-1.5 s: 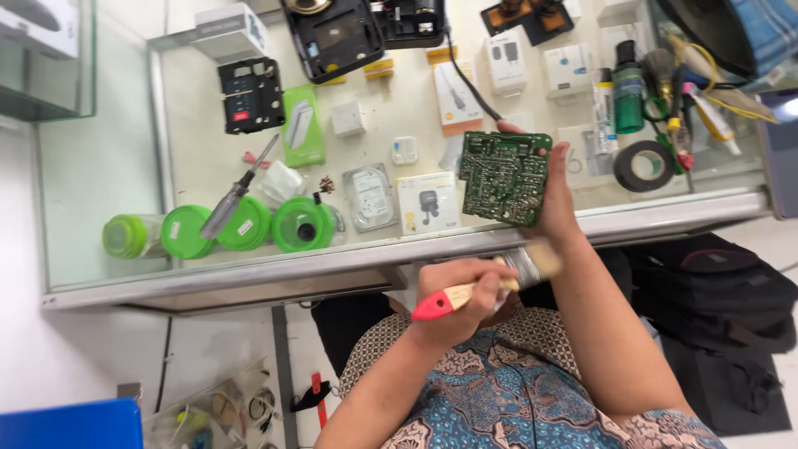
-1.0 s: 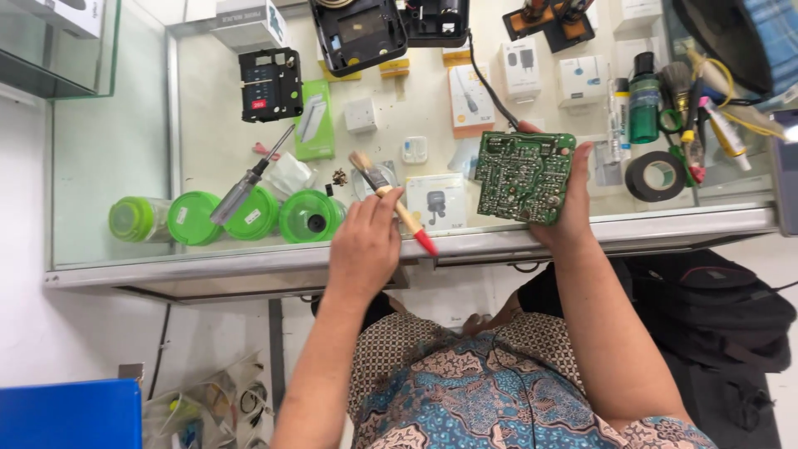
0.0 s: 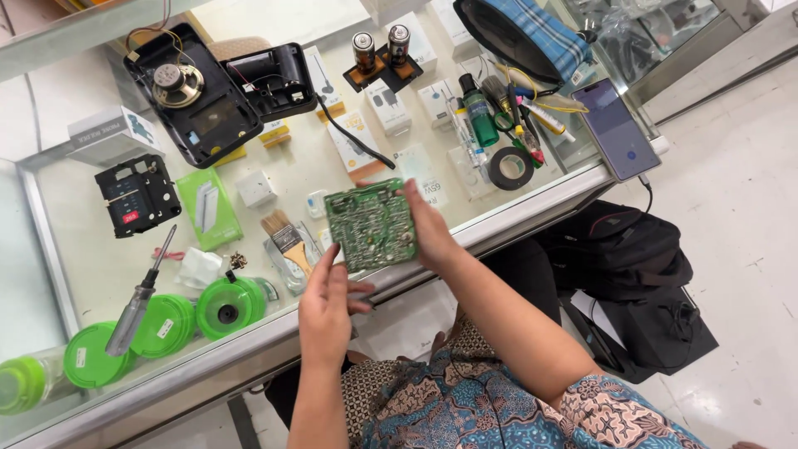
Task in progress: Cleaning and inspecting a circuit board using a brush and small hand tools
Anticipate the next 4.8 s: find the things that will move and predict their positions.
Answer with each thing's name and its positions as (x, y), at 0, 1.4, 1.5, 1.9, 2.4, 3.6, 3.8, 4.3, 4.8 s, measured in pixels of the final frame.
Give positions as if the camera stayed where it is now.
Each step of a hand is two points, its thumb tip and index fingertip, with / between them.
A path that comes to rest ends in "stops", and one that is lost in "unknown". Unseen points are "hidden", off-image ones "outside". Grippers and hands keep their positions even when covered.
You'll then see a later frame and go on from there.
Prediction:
green and brown circuit board: (372, 226) (336, 242) stops
narrow worn paintbrush with red tip: (501, 102) (539, 102) (546, 108) (560, 106) (495, 118) (425, 120) stops
small black tool with pink cap: hidden hidden hidden hidden hidden (574, 81) (568, 93) (596, 89) (540, 101)
left hand: (340, 267)/(336, 246) (320, 274)/(304, 261) (320, 273)/(304, 261) (319, 272)/(301, 260) (319, 276)/(300, 264) stops
right hand: (411, 182)/(392, 191) (558, 120)/(559, 116) (555, 125)/(563, 117) (581, 139)/(582, 133) (512, 141)/(520, 132) (573, 99)/(565, 91) (564, 108)/(565, 102) (591, 98)/(589, 93) (552, 109)/(555, 110)

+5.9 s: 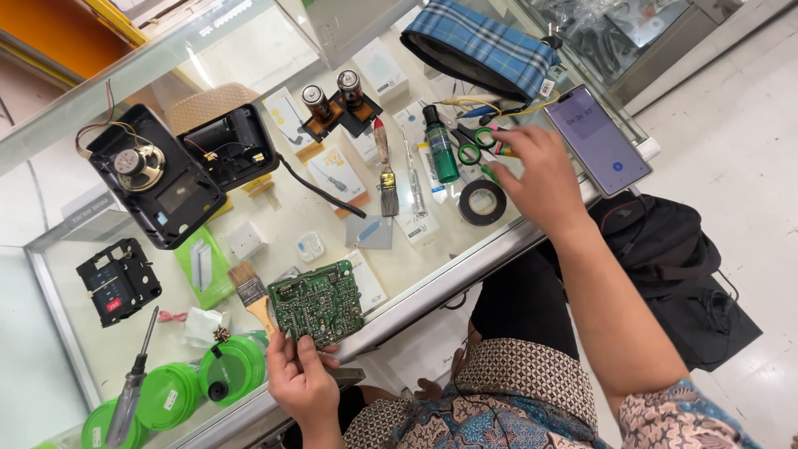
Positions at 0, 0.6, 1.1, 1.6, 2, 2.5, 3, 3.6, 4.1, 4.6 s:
green and brown circuit board: (315, 304) (317, 306) (315, 307) (318, 306) (317, 307) (318, 301) (299, 307) (284, 311) (342, 300) (340, 297)
green and black scissors: (470, 138) (480, 112) (475, 116) stops
flat metal pry tool: hidden (462, 152) (462, 152) (462, 152) (463, 138) (487, 145) (462, 142) (447, 149) stops
left hand: (302, 340)/(287, 328) (305, 341)/(287, 328) (304, 342)/(287, 329) (305, 342)/(289, 328) (305, 342)/(289, 328) (312, 337)/(292, 322) (293, 342)/(277, 325) (295, 345)/(270, 329) (338, 334)/(289, 315) (327, 339)/(296, 305)
right hand: (492, 164)/(493, 134) (502, 115)/(500, 113) (467, 136)/(484, 109) (482, 161)/(489, 152) (491, 148)/(487, 139) (502, 148)/(501, 140) (490, 151)/(493, 141) (424, 241)/(414, 248) (386, 274)/(365, 252) (389, 279)/(363, 255)

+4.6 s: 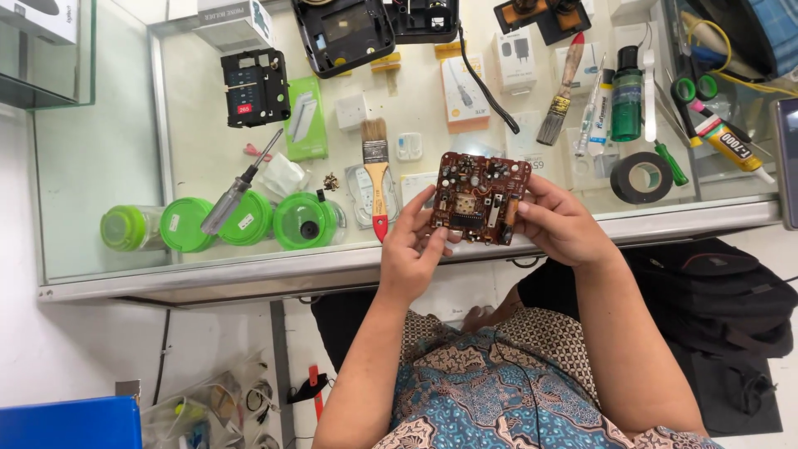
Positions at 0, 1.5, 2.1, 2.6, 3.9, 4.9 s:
green and brown circuit board: (480, 197) (463, 193) (461, 193) (457, 187) (448, 191) (448, 187)
green and black scissors: (691, 77) (691, 77) (691, 77) (691, 77) (449, 256) (419, 196)
left hand: (441, 231)/(429, 186) (441, 225)/(438, 203) (425, 215)/(412, 189) (424, 208)/(405, 186) (461, 285)/(457, 246) (441, 209)/(426, 187)
right hand: (522, 205)/(504, 170) (514, 193)/(510, 193) (509, 205)/(503, 192) (506, 211)/(498, 196) (466, 299)/(464, 292) (498, 174)/(492, 184)

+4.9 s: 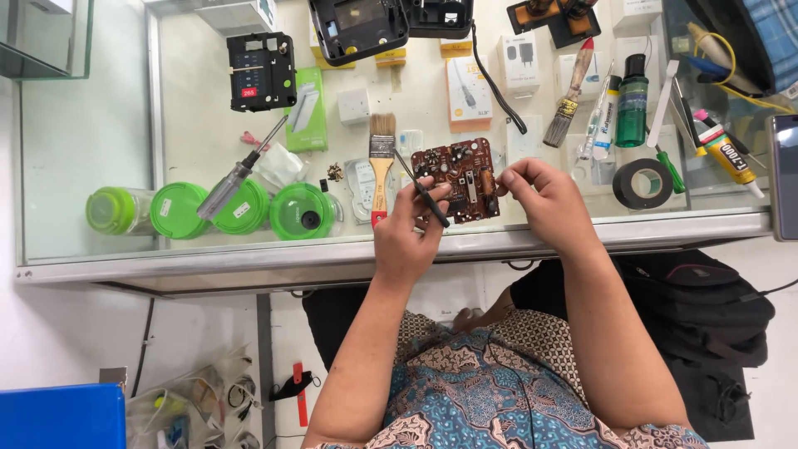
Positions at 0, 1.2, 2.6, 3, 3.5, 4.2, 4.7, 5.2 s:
green and brown circuit board: (455, 182) (461, 180) (465, 165) (463, 167) (464, 163) (462, 162) (458, 164) (467, 176)
green and black scissors: (423, 191) (421, 187) (410, 162) (412, 166) (405, 154) (413, 160) (421, 164) (418, 175)
left hand: (448, 203)/(434, 180) (448, 201)/(437, 181) (439, 181)/(430, 163) (442, 184)/(432, 164) (434, 171)/(424, 155) (442, 178)/(431, 159) (447, 184)/(437, 165) (446, 203)/(442, 178)
right hand: (505, 172)/(498, 182) (506, 183)/(501, 172) (491, 194)/(494, 197) (487, 199)/(489, 191) (481, 209)/(478, 201) (479, 184)/(475, 184) (480, 176)/(480, 181) (497, 188)/(488, 186)

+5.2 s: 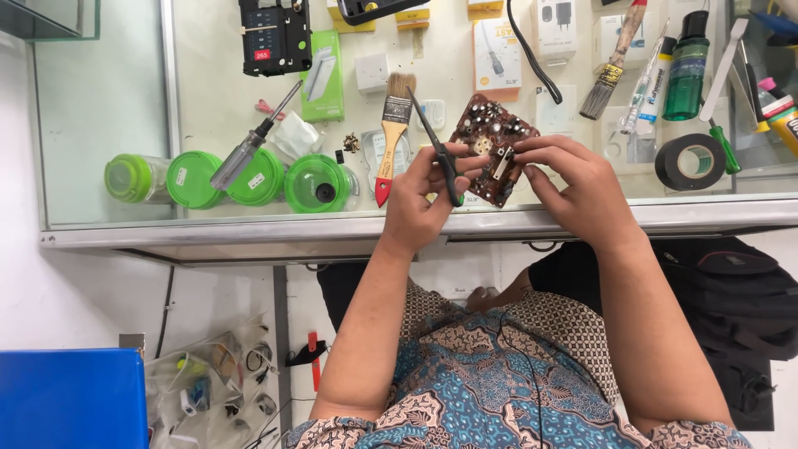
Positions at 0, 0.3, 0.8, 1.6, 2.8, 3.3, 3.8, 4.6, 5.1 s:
green and black scissors: (439, 147) (410, 157) (413, 142) (408, 152) (408, 142) (384, 153) (302, 124) (310, 133) (310, 133)
left hand: (468, 178)/(466, 150) (457, 164)/(430, 143) (449, 152)/(428, 139) (457, 170)/(435, 148) (445, 156)/(429, 141) (415, 172)/(395, 155) (301, 156)/(283, 144) (516, 160)/(519, 154) (513, 160)/(514, 157)
right hand: (525, 162)/(515, 160) (522, 172)/(515, 162) (518, 178)/(516, 158) (512, 190)/(514, 174) (523, 176)/(528, 145) (530, 170)/(545, 126) (536, 165)/(543, 133) (534, 149)/(532, 148) (531, 147)/(527, 149)

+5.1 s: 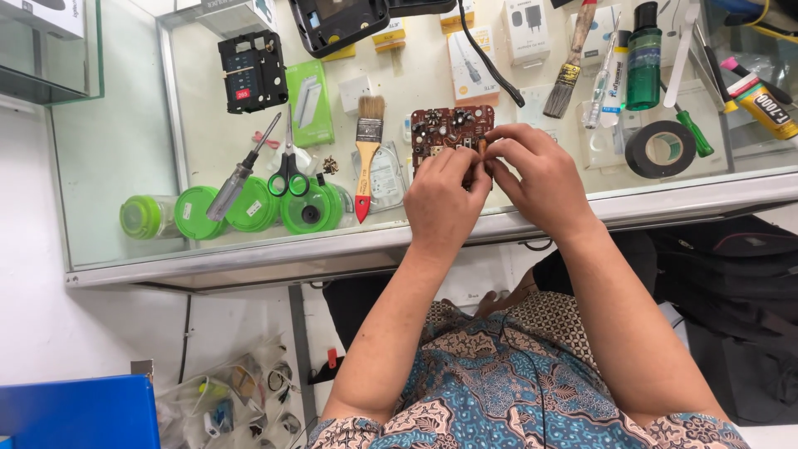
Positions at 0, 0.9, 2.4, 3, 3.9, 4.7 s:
left hand: (476, 166)/(476, 163) (486, 169)/(477, 167) (473, 175)/(472, 180) (457, 172)/(465, 175) (441, 183)/(448, 182) (443, 184)/(449, 182)
right hand: (492, 152)/(487, 155) (512, 147)/(500, 149) (526, 162)/(491, 164) (529, 160)/(495, 161) (526, 159)/(490, 157) (520, 155)/(501, 143)

